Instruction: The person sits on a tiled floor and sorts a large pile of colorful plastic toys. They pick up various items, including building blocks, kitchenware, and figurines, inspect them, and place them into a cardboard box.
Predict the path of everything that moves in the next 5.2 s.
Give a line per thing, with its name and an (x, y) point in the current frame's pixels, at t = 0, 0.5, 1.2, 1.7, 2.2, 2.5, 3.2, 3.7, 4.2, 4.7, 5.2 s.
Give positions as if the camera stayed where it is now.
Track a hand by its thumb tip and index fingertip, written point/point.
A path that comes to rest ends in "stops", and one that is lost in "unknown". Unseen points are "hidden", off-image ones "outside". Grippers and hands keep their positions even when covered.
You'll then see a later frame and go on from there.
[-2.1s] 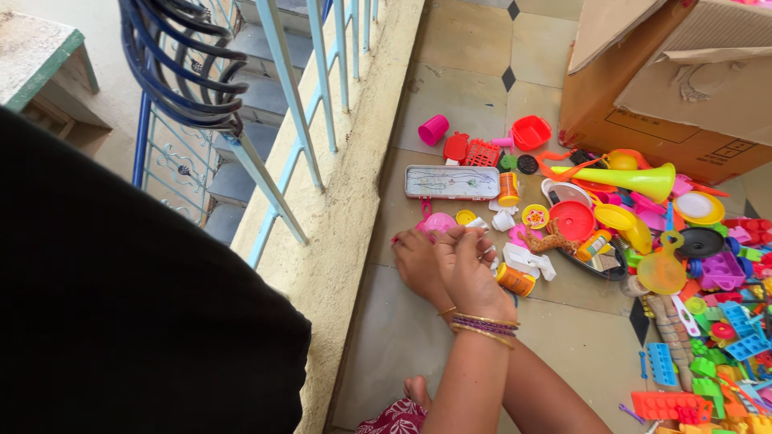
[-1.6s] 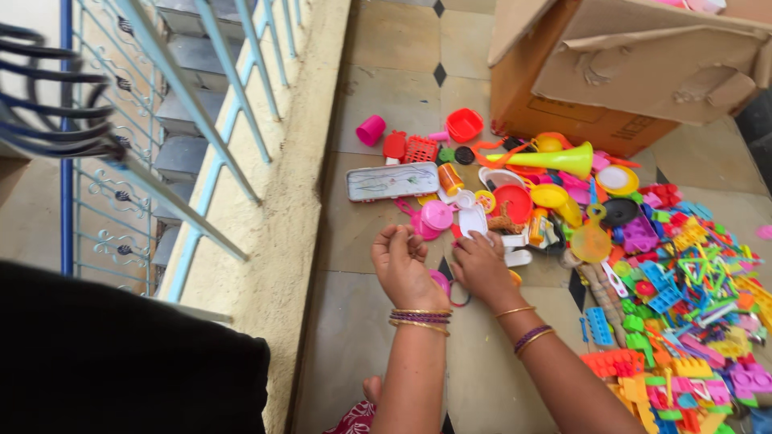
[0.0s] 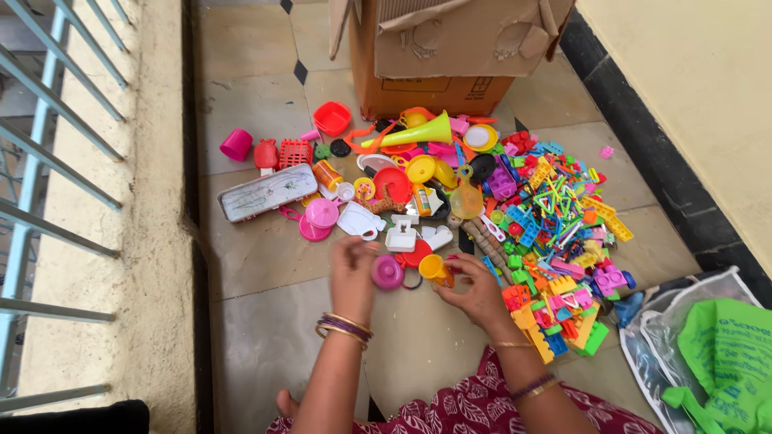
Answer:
small yellow-orange tub: (435, 270) (426, 266) (430, 257) (433, 260) (431, 259) (433, 261) (431, 261) (430, 262) (410, 247) stops
small magenta plastic piece: hidden (462, 243) (467, 248) (460, 257) (450, 257) (456, 255) (448, 264) (447, 266) (401, 258) stops
long orange building block: (515, 297) hidden hidden hidden hidden hidden hidden hidden hidden (517, 286) (491, 282)
left hand: (370, 246)/(362, 235) (430, 281)/(422, 244) (429, 276)/(421, 240) (431, 280)/(426, 241) (430, 279)/(423, 241) (431, 280)/(425, 242) (433, 281)/(426, 242) (433, 281)/(424, 243) (419, 266)/(402, 238) stops
right hand: (437, 292)/(444, 265) (468, 257)/(460, 246) (472, 258)/(472, 232) (468, 268)/(479, 257) (466, 266)/(464, 259) (459, 267)/(470, 250) (454, 274)/(454, 258) (449, 275)/(449, 258) (476, 294)/(478, 282) (478, 297)/(477, 298) (492, 274)/(499, 265)

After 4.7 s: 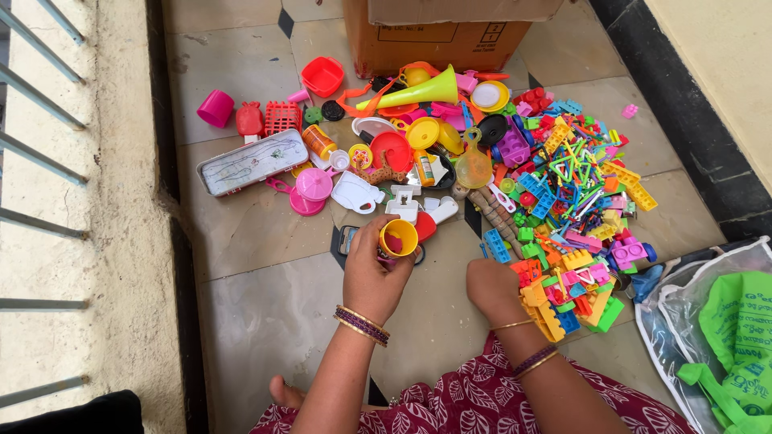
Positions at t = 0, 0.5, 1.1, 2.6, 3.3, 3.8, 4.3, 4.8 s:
small yellow-orange tub: (398, 239) (399, 239) (358, 226) (387, 240) stops
small magenta plastic piece: (393, 244) (395, 244) (359, 231) (386, 245) stops
red fruit-shaped toy with white handle: (426, 224) (426, 224) (426, 224) (502, 201) (488, 203) stops
long orange building block: (526, 271) (505, 266) (558, 292) stops
left hand: (417, 252)/(392, 218) (417, 253)/(394, 220) (386, 230)/(360, 212) (408, 250)/(385, 221) stops
right hand: (480, 277)/(479, 277) (496, 253)/(503, 243) (431, 274)/(424, 247) (477, 221)/(474, 202) (477, 212)/(459, 201) (468, 216)/(453, 205) stops

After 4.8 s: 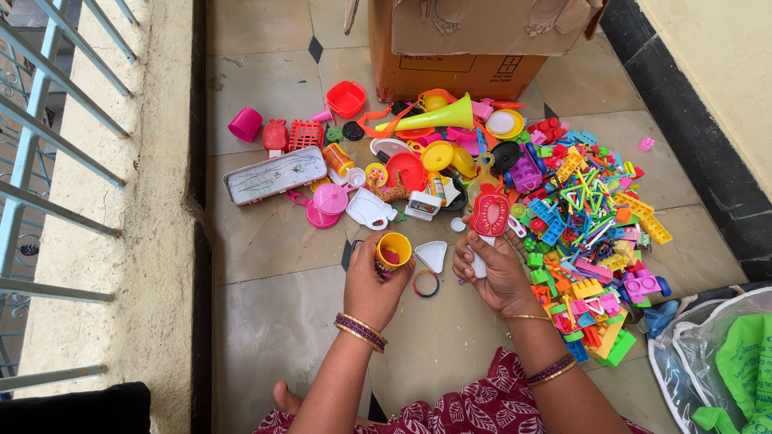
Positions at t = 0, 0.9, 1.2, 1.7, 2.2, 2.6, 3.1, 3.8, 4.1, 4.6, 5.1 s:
red fruit-shaped toy with white handle: (489, 222) (481, 224) (480, 224) (478, 225) (479, 226) (477, 228) (476, 229) (480, 226) (473, 228) stops
right hand: (474, 233)/(462, 219) (470, 236)/(456, 224) (470, 238)/(456, 226) (467, 240)/(453, 226) (464, 237)/(450, 225) (465, 239)/(449, 227) (463, 242)/(450, 229) (467, 239)/(453, 229) (460, 244)/(449, 230) (455, 250)/(450, 230) (451, 257)/(451, 234)

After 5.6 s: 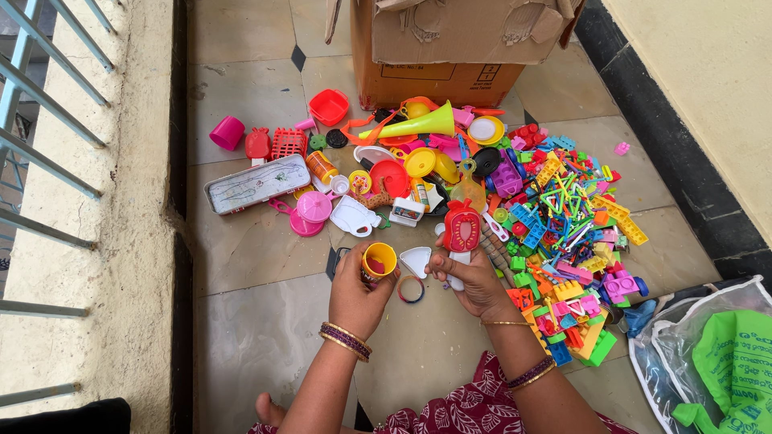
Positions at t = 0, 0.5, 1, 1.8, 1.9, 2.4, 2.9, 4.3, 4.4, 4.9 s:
small yellow-orange tub: (379, 260) (379, 260) (379, 261) (381, 262) (381, 262) (381, 262) (384, 263) (404, 275) (405, 278) (461, 123)
small magenta plastic piece: (375, 265) (376, 265) (376, 264) (377, 266) (377, 266) (378, 266) (381, 268) (401, 279) (402, 280) hidden
red fruit-shaped toy with white handle: (461, 234) (469, 233) (466, 233) (464, 233) (464, 233) (464, 232) (462, 235) (411, 247) (410, 248) (456, 160)
left hand: (398, 271)/(376, 245) (398, 272)/(375, 244) (398, 272)/(376, 244) (400, 273)/(377, 245) (400, 273)/(377, 246) (400, 274)/(377, 246) (401, 275)/(380, 246) (414, 297)/(400, 259) (413, 301)/(402, 261) (413, 288)/(386, 249)
right hand: (437, 259)/(437, 242) (441, 254)/(446, 246) (437, 254)/(442, 250) (437, 255)/(440, 248) (438, 255)/(441, 248) (440, 255)/(439, 239) (444, 253)/(439, 237) (412, 281)/(412, 243) (413, 284)/(409, 246) (478, 125)/(446, 138)

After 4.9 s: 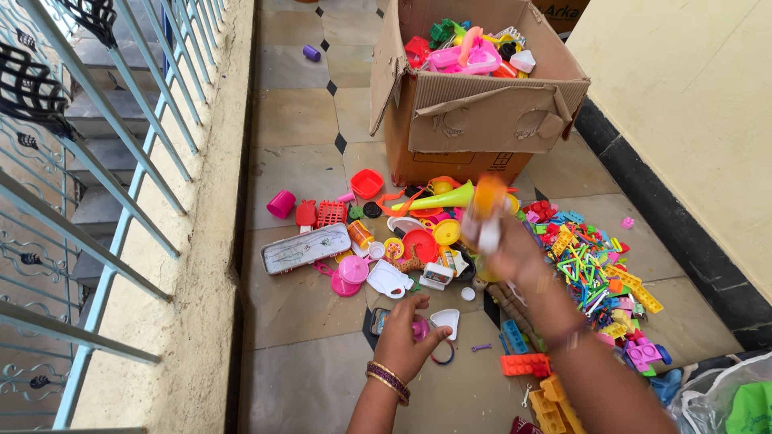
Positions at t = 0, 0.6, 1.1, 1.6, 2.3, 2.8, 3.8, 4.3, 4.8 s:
black toy phone: (380, 321) (380, 321) (380, 321) (376, 315) (371, 306) (407, 324) (449, 327) (403, 312) (425, 325)
round pink lid: (419, 328) (419, 328) (401, 321) (375, 321) (364, 306) (401, 324) (438, 319) (411, 315) (424, 326)
white triangular toy dish: (446, 321) (446, 321) (446, 321) (446, 321) (441, 323) (469, 328) (446, 331) (397, 312) (416, 321)
small multicolored ring: (442, 352) (442, 352) (442, 352) (442, 352) (442, 352) (442, 352) (442, 345) (443, 342) (457, 310)
left hand: (450, 335)/(424, 299) (373, 284)/(365, 278) (335, 280)/(328, 279) (345, 281)/(339, 280) (370, 298)/(347, 294) (387, 299)/(378, 283) (437, 316)/(424, 292) (389, 299)/(373, 288) (389, 301)/(401, 293)
right hand: (503, 195)/(476, 205) (451, 201)/(449, 203) (402, 344)/(401, 303) (384, 340)/(377, 303) (419, 314)/(434, 288) (460, 343)/(470, 305) (440, 349)/(450, 301) (440, 361)/(442, 326) (451, 326)/(461, 293)

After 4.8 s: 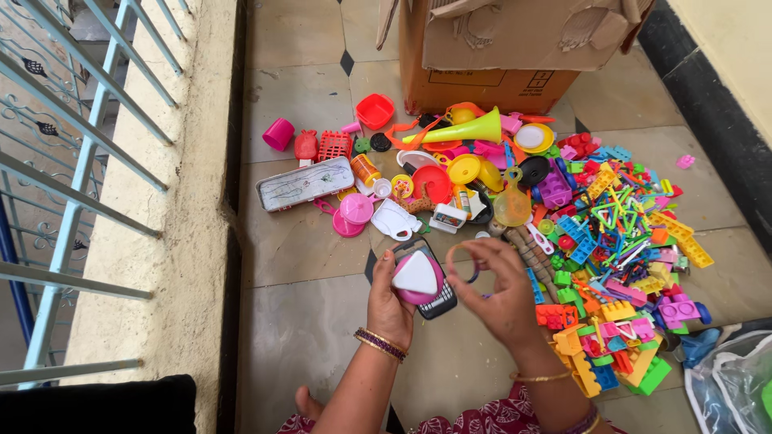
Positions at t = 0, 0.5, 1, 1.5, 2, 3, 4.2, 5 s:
black toy phone: (423, 280) (435, 289) (425, 294) (437, 311) outside outside outside hidden
round pink lid: (417, 285) (439, 293) (428, 293) (436, 309) hidden hidden hidden hidden
white triangular toy dish: (416, 274) (433, 286) (431, 285) (436, 297) hidden hidden hidden hidden
small multicolored ring: (462, 264) (437, 284) (429, 281) hidden hidden hidden hidden hidden
red and white pencil case: (305, 184) (305, 184) (305, 184) (305, 184) (305, 184) (297, 195) (421, 276) (446, 282)
left hand: (385, 253)/(399, 244) (424, 272)/(417, 249) (422, 272)/(413, 253) (416, 272)/(398, 267) (393, 260)/(388, 255) (314, 239)/(310, 237) (388, 259)/(414, 247) (435, 271)/(437, 259)
right hand: (452, 282)/(465, 246) (421, 313)/(437, 264) (432, 286)/(440, 246) (443, 287)/(438, 276) outside (335, 195)/(334, 194) (469, 286)/(457, 284) (467, 291)/(470, 263)

